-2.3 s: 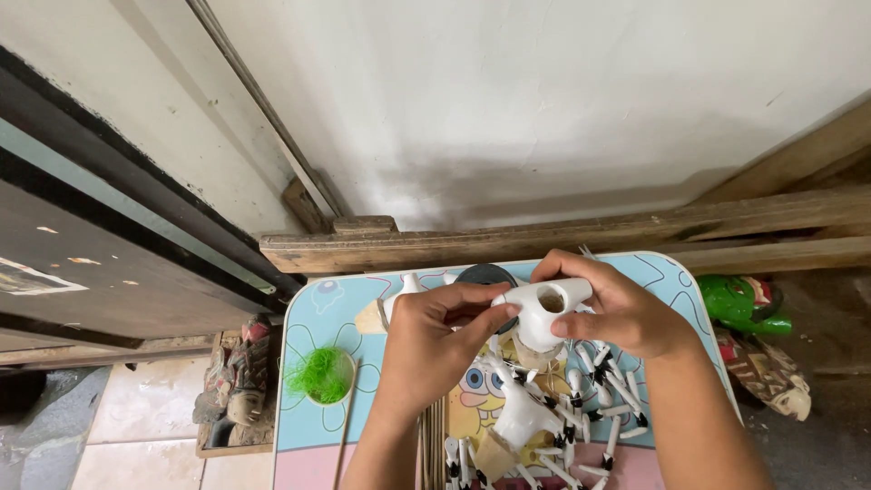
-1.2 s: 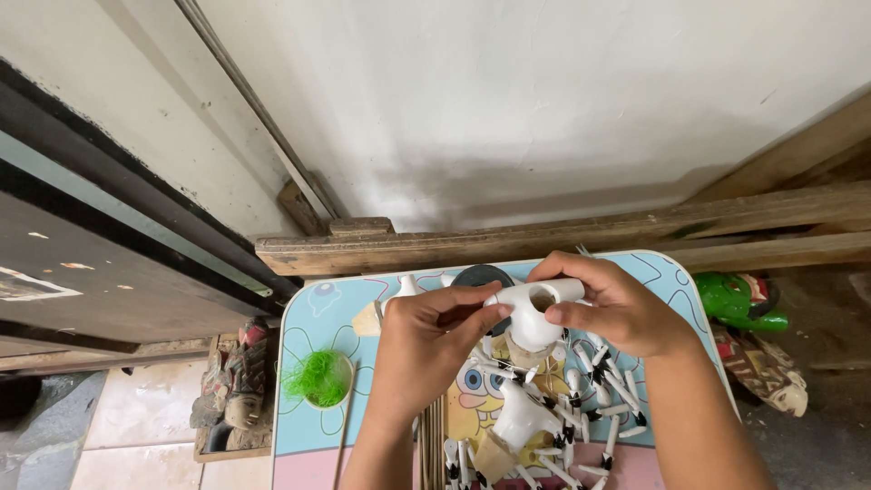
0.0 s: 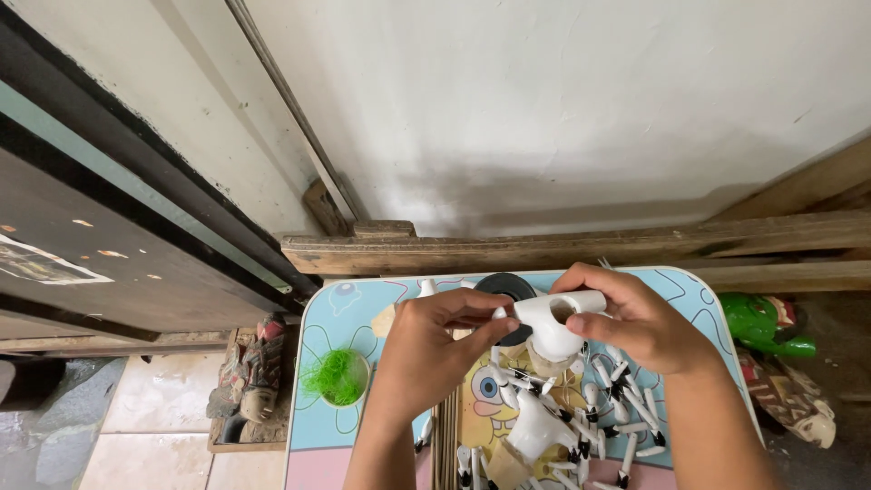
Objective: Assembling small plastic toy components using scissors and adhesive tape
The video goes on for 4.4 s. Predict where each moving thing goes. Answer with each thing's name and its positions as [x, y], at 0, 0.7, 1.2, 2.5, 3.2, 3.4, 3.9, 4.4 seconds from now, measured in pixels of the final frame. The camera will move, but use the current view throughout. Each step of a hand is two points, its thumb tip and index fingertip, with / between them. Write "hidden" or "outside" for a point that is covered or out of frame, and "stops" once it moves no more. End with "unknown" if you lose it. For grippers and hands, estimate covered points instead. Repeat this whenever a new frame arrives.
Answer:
white puppet torso with wooden base: [555, 324] [571, 313] [570, 314] [575, 314] [580, 316] [581, 316] [577, 306] [584, 285]
left hand: [509, 326]/[507, 308] [388, 308]/[382, 292] [390, 309]/[382, 294] [420, 357]/[418, 357] [419, 370]/[410, 369] [418, 372]/[406, 369] [440, 342]/[444, 320] [472, 298]/[477, 268]
right hand: [579, 326]/[556, 311] [596, 313]/[573, 292] [596, 312]/[573, 293] [603, 314]/[579, 291] [608, 314]/[581, 290] [610, 316]/[582, 293] [606, 305]/[581, 280] [618, 263]/[592, 240]

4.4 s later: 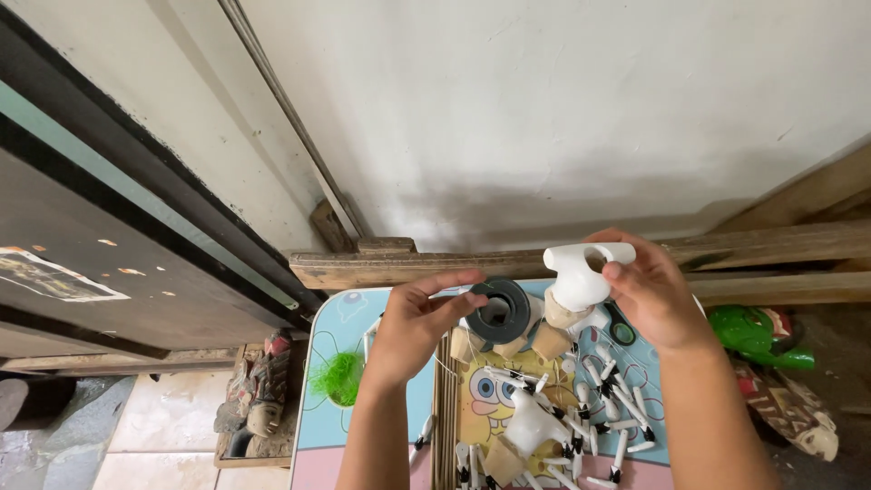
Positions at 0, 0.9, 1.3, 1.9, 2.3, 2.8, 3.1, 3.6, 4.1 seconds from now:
white puppet torso with wooden base: [576, 289] [586, 283] [589, 281] [589, 282] [560, 307] [535, 293] [523, 284] [509, 300] [503, 306]
left hand: [471, 301]/[476, 273] [458, 281]/[442, 273] [451, 288]/[432, 268] [439, 285]/[400, 275] [427, 278]/[403, 277] [423, 278]/[406, 276] [423, 275]/[408, 275] [428, 275]/[412, 278] [431, 272]/[416, 277]
right hand: [606, 267]/[582, 247] [620, 262]/[591, 239] [622, 260]/[595, 238] [625, 260]/[595, 238] [578, 297]/[557, 292] [560, 270]/[550, 280] [546, 276]/[539, 272] [515, 319]/[516, 290] [505, 325]/[509, 291]

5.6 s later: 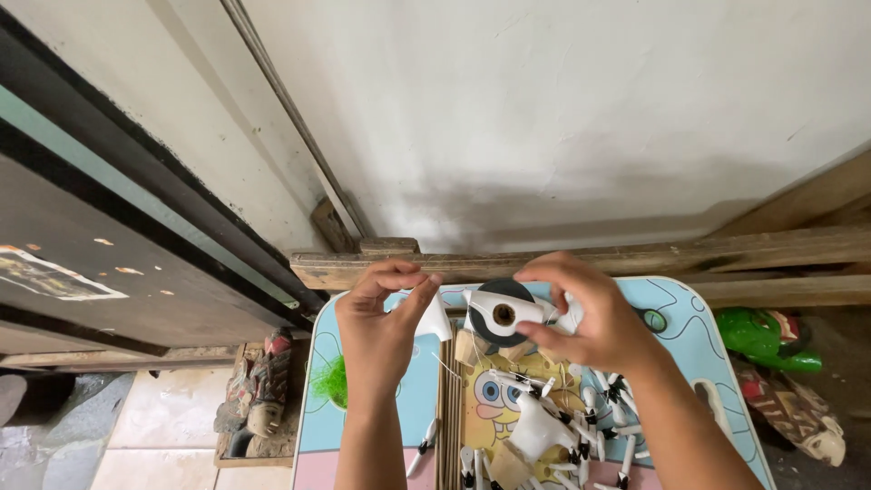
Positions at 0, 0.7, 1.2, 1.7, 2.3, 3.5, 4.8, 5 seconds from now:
white jointed puppet arm with black bands: [519, 381] [519, 381] [519, 381] [519, 381] [519, 381] [525, 394] [495, 379] [494, 378]
left hand: [442, 282]/[424, 282] [407, 276]/[402, 277] [401, 276]/[394, 275] [381, 276]/[373, 280] [379, 277]/[373, 283] [386, 277]/[379, 279] [393, 275]/[384, 280] [394, 276]/[384, 282]
right hand: [521, 328]/[516, 277] [577, 303]/[574, 282] [573, 341]/[564, 335] [576, 363]/[568, 357] [571, 380]/[556, 360] [543, 400]/[529, 396] [533, 400]/[530, 407] [531, 394]/[534, 397]

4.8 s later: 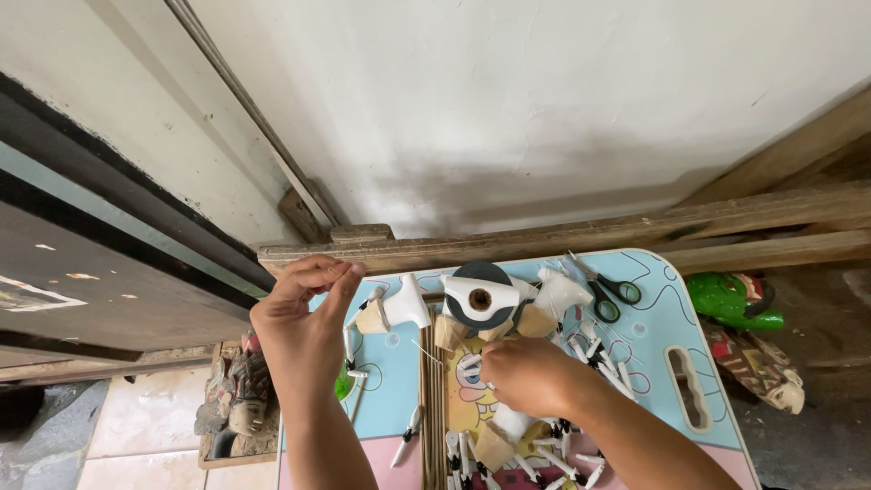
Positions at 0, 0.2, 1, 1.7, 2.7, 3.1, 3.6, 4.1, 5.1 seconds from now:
white jointed puppet arm with black bands: [472, 367] [471, 367] [465, 384] [467, 380] [510, 317] [511, 302] [473, 292] [463, 294] [499, 339]
left hand: [355, 272]/[346, 278] [357, 273]/[347, 280] [359, 274]/[350, 280] [365, 273]/[354, 280] [448, 338]/[451, 339] [481, 352]/[490, 347] [446, 306]/[453, 302] [440, 298]/[448, 291] [497, 363]/[500, 362]
right hand: [511, 385]/[508, 393] [508, 380]/[512, 382] [494, 401]/[478, 398] [489, 391]/[447, 375] [526, 331]/[510, 311] [525, 316]/[505, 292] [500, 320]/[492, 293] [493, 339]/[479, 298] [504, 357]/[486, 328]

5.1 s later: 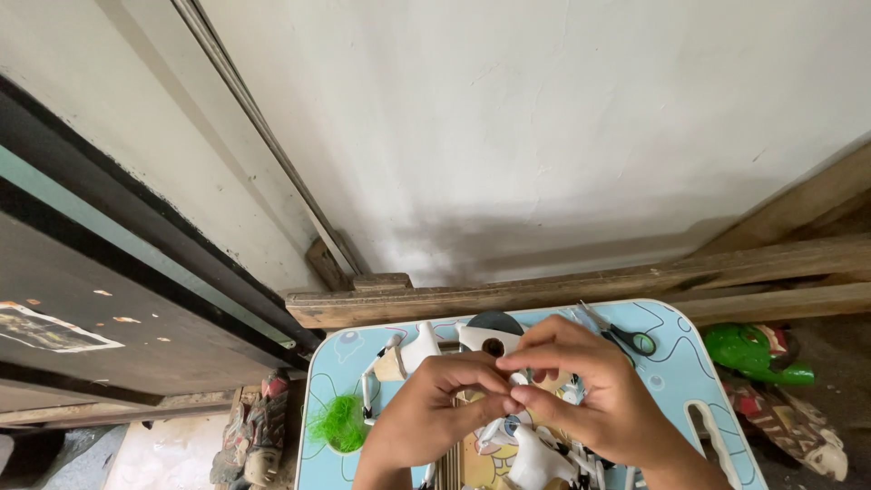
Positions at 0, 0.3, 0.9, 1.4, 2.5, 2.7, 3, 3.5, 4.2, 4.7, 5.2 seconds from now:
white jointed puppet arm with black bands: [514, 382] [507, 373] [492, 356] [489, 349] [487, 356] [495, 358] [505, 360] stops
left hand: [513, 406]/[515, 405] [522, 407]/[526, 400] [495, 376]/[499, 374] [491, 369]/[495, 364] [495, 372]/[480, 363] [503, 377]/[490, 337] [512, 385]/[504, 344] stops
right hand: [519, 400]/[502, 371] [514, 398]/[504, 389] [551, 371]/[547, 358] [535, 369]/[526, 344] [537, 359]/[531, 343] [534, 362]/[535, 351] [536, 367]/[538, 361] [536, 358]/[536, 357] stops

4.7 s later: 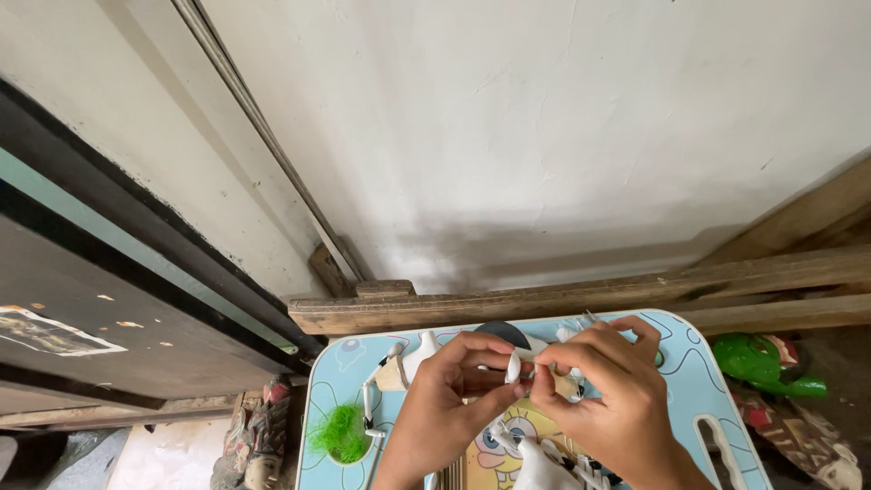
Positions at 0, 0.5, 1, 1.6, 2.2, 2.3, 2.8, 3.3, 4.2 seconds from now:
right hand: [544, 366]/[542, 369] [544, 368]/[542, 373] [540, 380]/[542, 376] [545, 375]/[547, 372] [542, 376]/[542, 375] [543, 374]/[543, 375] [541, 381]/[542, 374] [539, 380]/[539, 374] [530, 383]/[525, 344]

